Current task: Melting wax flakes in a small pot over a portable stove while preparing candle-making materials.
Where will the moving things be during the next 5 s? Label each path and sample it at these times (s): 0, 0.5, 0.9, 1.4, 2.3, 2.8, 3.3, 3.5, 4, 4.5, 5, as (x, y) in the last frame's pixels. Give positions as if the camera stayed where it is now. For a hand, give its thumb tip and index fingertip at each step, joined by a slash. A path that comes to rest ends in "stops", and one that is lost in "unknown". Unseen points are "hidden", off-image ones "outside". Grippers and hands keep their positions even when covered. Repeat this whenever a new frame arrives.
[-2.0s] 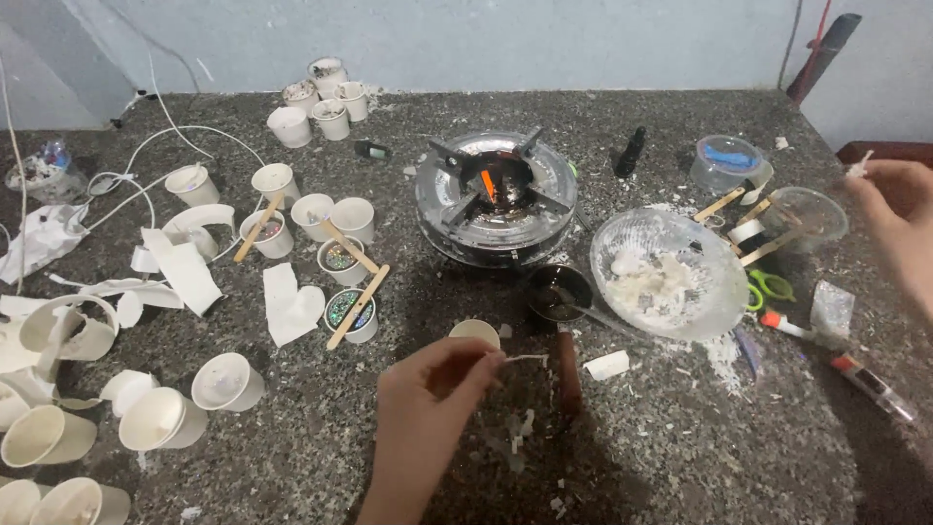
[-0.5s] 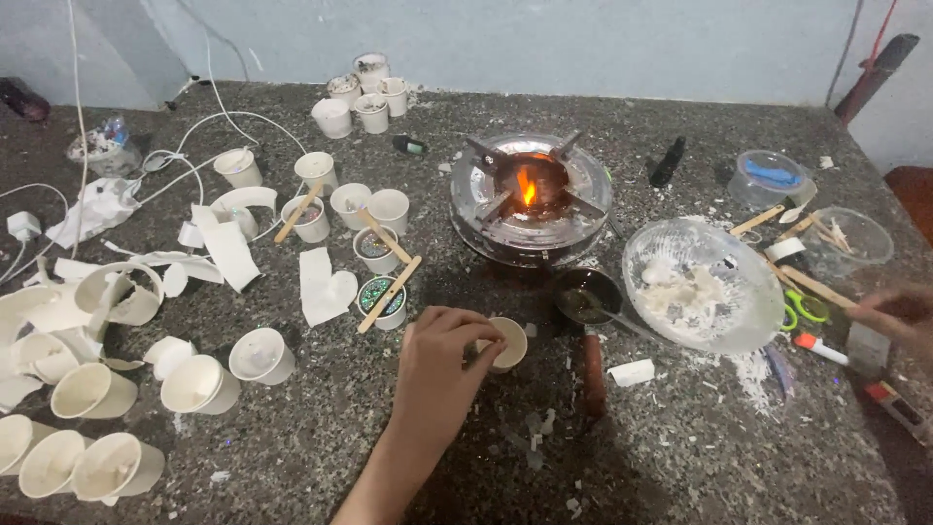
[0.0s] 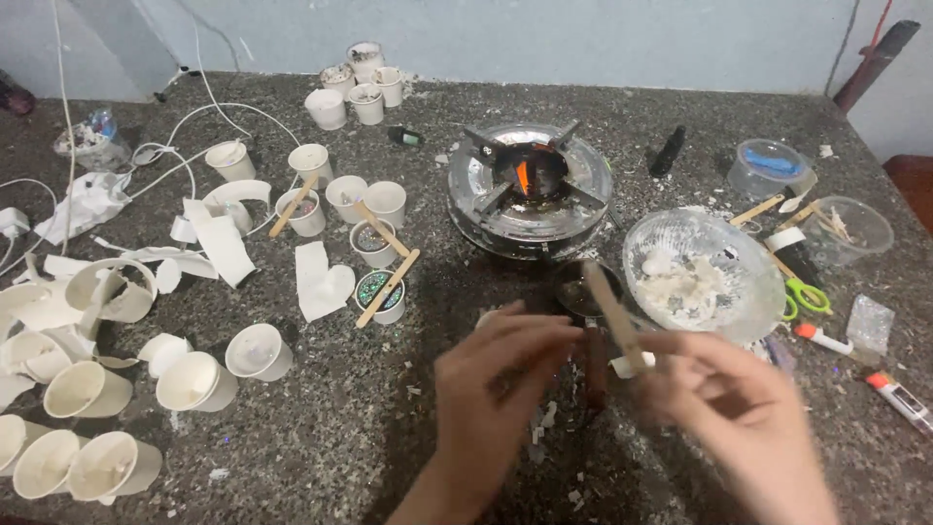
small black pot with wooden handle: (586, 296) (586, 296) (586, 296) (586, 296) (586, 296) (586, 296) (586, 296) (586, 296) (574, 280) stops
wooden craft stick: (615, 318) (571, 336) (561, 345) (529, 312) (476, 315) (468, 324) (466, 332) stops
left hand: (566, 348)/(575, 328) (569, 373)/(501, 351) (570, 393)/(513, 389) (544, 340)/(497, 312) (488, 333)/(466, 306) (488, 351)/(475, 312) (462, 343)/(462, 316) (455, 330)/(459, 306) (669, 349)/(678, 323) (657, 315)/(695, 307) (663, 308)/(673, 318)
right hand: (651, 384)/(637, 345) (606, 400)/(597, 381) (610, 408)/(607, 409) (562, 364)/(558, 355) (503, 351)/(504, 342) (501, 354)/(501, 349) (561, 362)/(572, 375) (585, 368)/(608, 378) (587, 357)/(590, 391) (590, 357)/(602, 401) (603, 368)/(602, 399)

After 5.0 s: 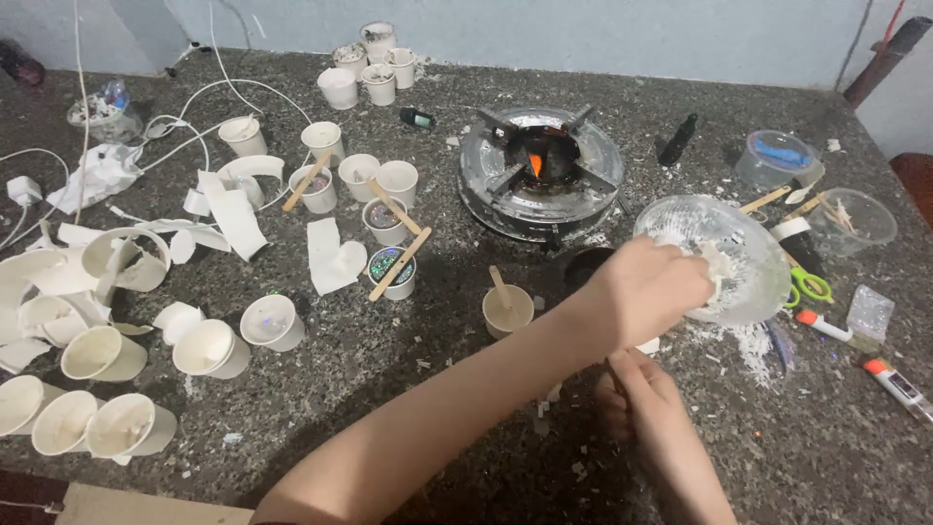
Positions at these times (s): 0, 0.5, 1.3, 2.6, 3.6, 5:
small black pot with wooden handle: (586, 267) (582, 290) (549, 282) (536, 284) (598, 285) (603, 273)
metal spoon: hidden (578, 237) (499, 257) (490, 274) (567, 276) (579, 312)
left hand: (674, 293)/(683, 303) (566, 233)/(557, 247) (481, 259)/(489, 252) (468, 275)/(477, 260) (545, 265)/(547, 255) (440, 381)/(445, 357)
right hand: (612, 349)/(611, 380) (605, 365)/(591, 377) (574, 355)/(583, 386) (570, 372)/(572, 351) (628, 338)/(592, 350) (761, 398)/(757, 374)

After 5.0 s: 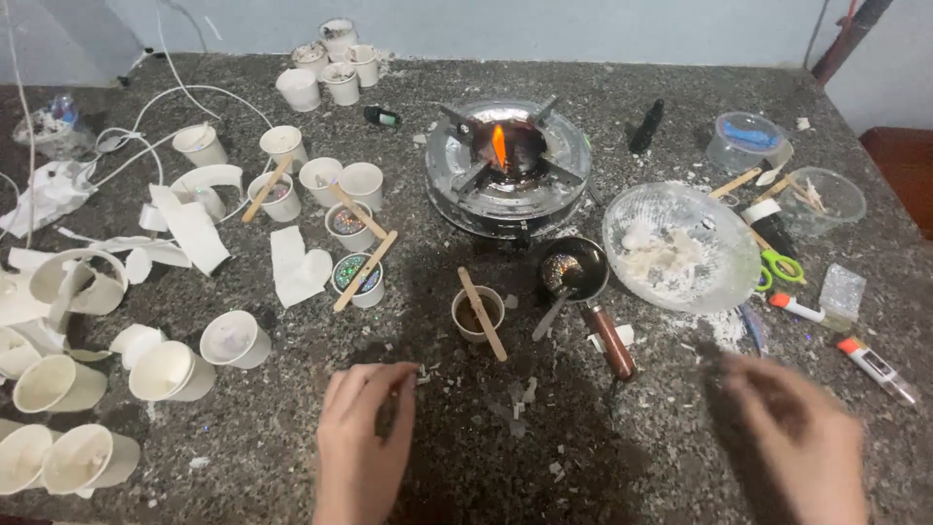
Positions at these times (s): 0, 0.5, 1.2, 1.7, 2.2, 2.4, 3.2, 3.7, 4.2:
small clear bag of glitter: (841, 293) (841, 293) (850, 290) (886, 264) (640, 301) (553, 295) (469, 304) (468, 300) (463, 310)
left hand: (409, 390)/(413, 365) (428, 393)/(430, 368) stops
right hand: (733, 386)/(730, 361) (848, 285)/(862, 295) (843, 291)/(859, 300) (900, 241)/(873, 233) (682, 227)/(650, 260) (599, 230)/(614, 275) (491, 280)/(529, 301) (487, 283)/(519, 305) (478, 292)/(489, 303)

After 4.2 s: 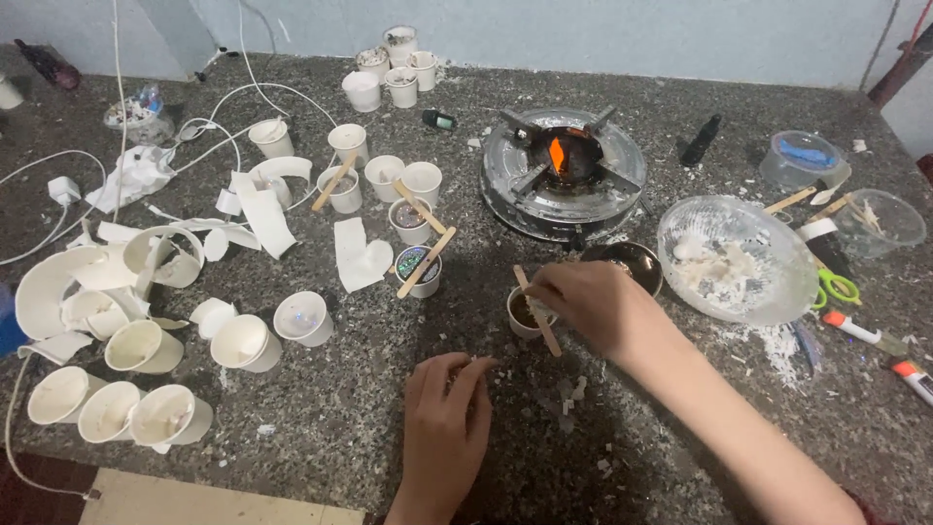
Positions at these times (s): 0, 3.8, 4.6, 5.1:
small black pot with wooden handle: (630, 264) (630, 264) (630, 264) (645, 275)
metal spoon: (602, 312) (602, 312) (680, 270) (783, 250)
wooden craft stick: (538, 311) (313, 246) stops
white paper cup: (531, 312) (313, 253) stops
small clear bag of glitter: (539, 300) (918, 387) outside outside
left hand: (485, 383)/(491, 361) (310, 260)/(265, 217) (671, 370)/(619, 362) (649, 362)/(627, 364)
right hand: (534, 290)/(542, 302) (829, 358)/(822, 343) (729, 270)/(706, 278) (847, 250)/(811, 249)

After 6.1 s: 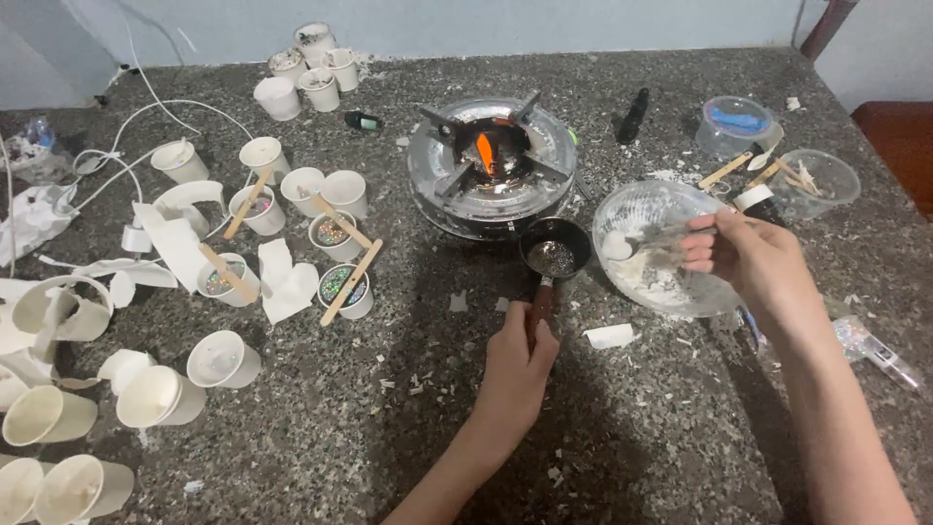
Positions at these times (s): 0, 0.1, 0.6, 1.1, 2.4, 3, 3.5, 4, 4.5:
metal spoon: (663, 236) (669, 233) (732, 236) (714, 243) (722, 248) (615, 219) (617, 237) (598, 216) (614, 207)
clump of white wax flakes: (646, 267) (646, 267) (646, 267) (665, 257) (681, 273) (557, 249) (554, 268) (538, 253) (552, 254)
right hand: (722, 213)/(684, 226) (732, 212)/(698, 223) (811, 201)/(764, 227) (763, 213)/(722, 235) (767, 230)/(743, 237) (658, 186)/(637, 207) (689, 173)/(661, 207) (657, 175)/(627, 204) (671, 178)/(637, 203)

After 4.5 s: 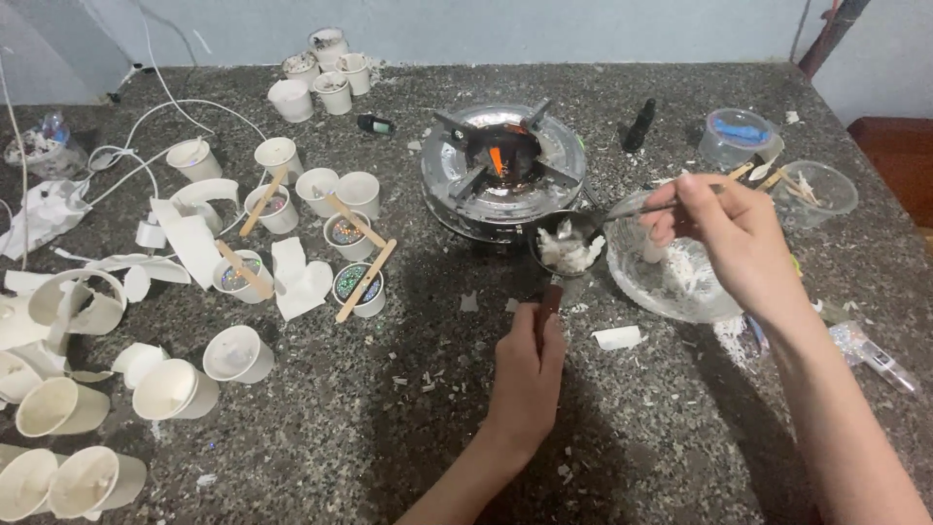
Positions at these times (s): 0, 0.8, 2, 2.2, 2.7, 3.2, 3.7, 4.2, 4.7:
small black pot with wooden handle: (566, 251) (552, 173) (485, 127) (498, 134) (502, 135) (504, 130) (502, 134) (498, 132) (478, 129)
metal spoon: (620, 213) (606, 171) (528, 127) (529, 116) (524, 136) (526, 131) (541, 105) (538, 116) (521, 123)
clump of white wax flakes: (569, 252) (549, 176) (483, 127) (496, 132) (500, 129) (503, 122) (509, 131) (496, 129) (477, 131)
left hand: (556, 323)/(566, 335) (530, 245)/(543, 263) (466, 183)/(468, 220) (481, 186)/(477, 226) (484, 192)/(492, 221) (483, 191)/(495, 214) (483, 193)/(493, 219) (481, 192)/(487, 221) (464, 188)/(469, 214)
right hand: (678, 184)/(644, 208) (652, 152)/(619, 164) (552, 128)/(548, 119) (551, 111)/(550, 106) (557, 111)/(539, 128) (567, 107)/(550, 111) (581, 91)/(560, 97) (572, 89)/(551, 104) (564, 99)/(542, 113)

